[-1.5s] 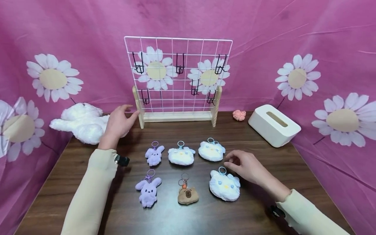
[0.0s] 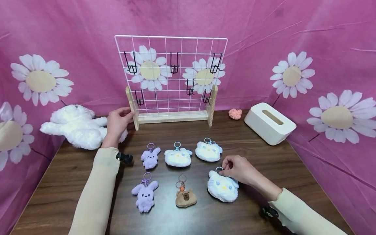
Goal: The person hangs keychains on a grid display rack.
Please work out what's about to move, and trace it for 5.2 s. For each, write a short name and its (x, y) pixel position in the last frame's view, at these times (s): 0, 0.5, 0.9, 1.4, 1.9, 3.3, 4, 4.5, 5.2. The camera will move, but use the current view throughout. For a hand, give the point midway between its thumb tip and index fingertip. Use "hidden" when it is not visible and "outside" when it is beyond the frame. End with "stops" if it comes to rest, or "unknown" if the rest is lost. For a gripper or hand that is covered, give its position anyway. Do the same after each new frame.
white plush cat keychain: (223, 187) (223, 188) (222, 187) (222, 183) (222, 177) (224, 138) (217, 126) (208, 121) (204, 120)
right hand: (226, 174) (226, 173) (228, 166) (230, 163) (231, 162) (237, 124) (227, 111) (216, 105) (215, 103)

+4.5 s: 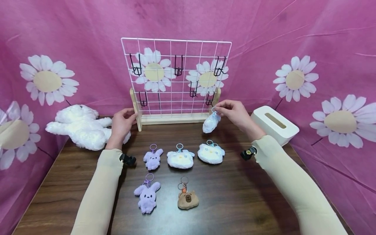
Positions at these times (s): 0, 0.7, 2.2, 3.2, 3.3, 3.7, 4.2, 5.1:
right hand: (219, 107) (218, 105) (217, 102) (218, 103) (219, 103) (221, 110) (218, 120) (202, 152)

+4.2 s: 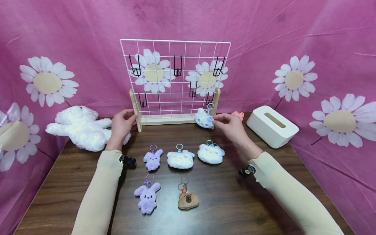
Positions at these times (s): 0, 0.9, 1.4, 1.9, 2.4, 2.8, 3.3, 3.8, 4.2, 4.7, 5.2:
right hand: (218, 120) (202, 152) (193, 173) (189, 181) (187, 183) (189, 183) (187, 184) (193, 187) (193, 184) (192, 179) (191, 178)

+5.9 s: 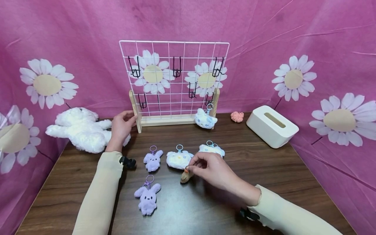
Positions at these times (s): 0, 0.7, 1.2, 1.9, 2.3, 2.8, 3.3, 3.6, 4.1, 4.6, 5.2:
brown plush capybara keychain: (187, 176) (193, 160) (192, 140) (193, 123) (194, 117) (195, 114) (193, 113) (193, 112) (191, 110) stops
right hand: (193, 170) (199, 144) (200, 127) (201, 108) (202, 100) (203, 97) (201, 96) (200, 95) (199, 94) (199, 94) (205, 96)

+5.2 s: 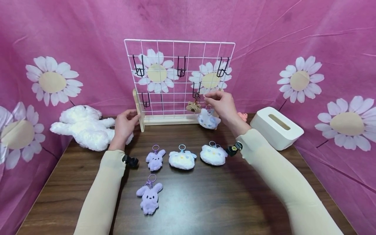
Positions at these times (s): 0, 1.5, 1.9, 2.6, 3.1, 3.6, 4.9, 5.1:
right hand: (209, 96) (169, 154) (157, 168) (151, 177) (152, 180) (154, 180) (150, 180) (148, 178)

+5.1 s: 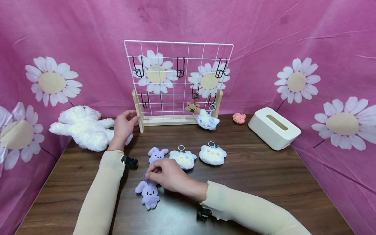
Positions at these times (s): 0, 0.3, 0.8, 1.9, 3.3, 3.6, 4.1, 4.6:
purple plush bunny keychain: (149, 195) (148, 190) (143, 182) (145, 143) (150, 123) (146, 121) stops
right hand: (148, 178) (147, 176) (142, 174) (143, 134) (150, 110) (147, 108) (149, 107) (150, 106)

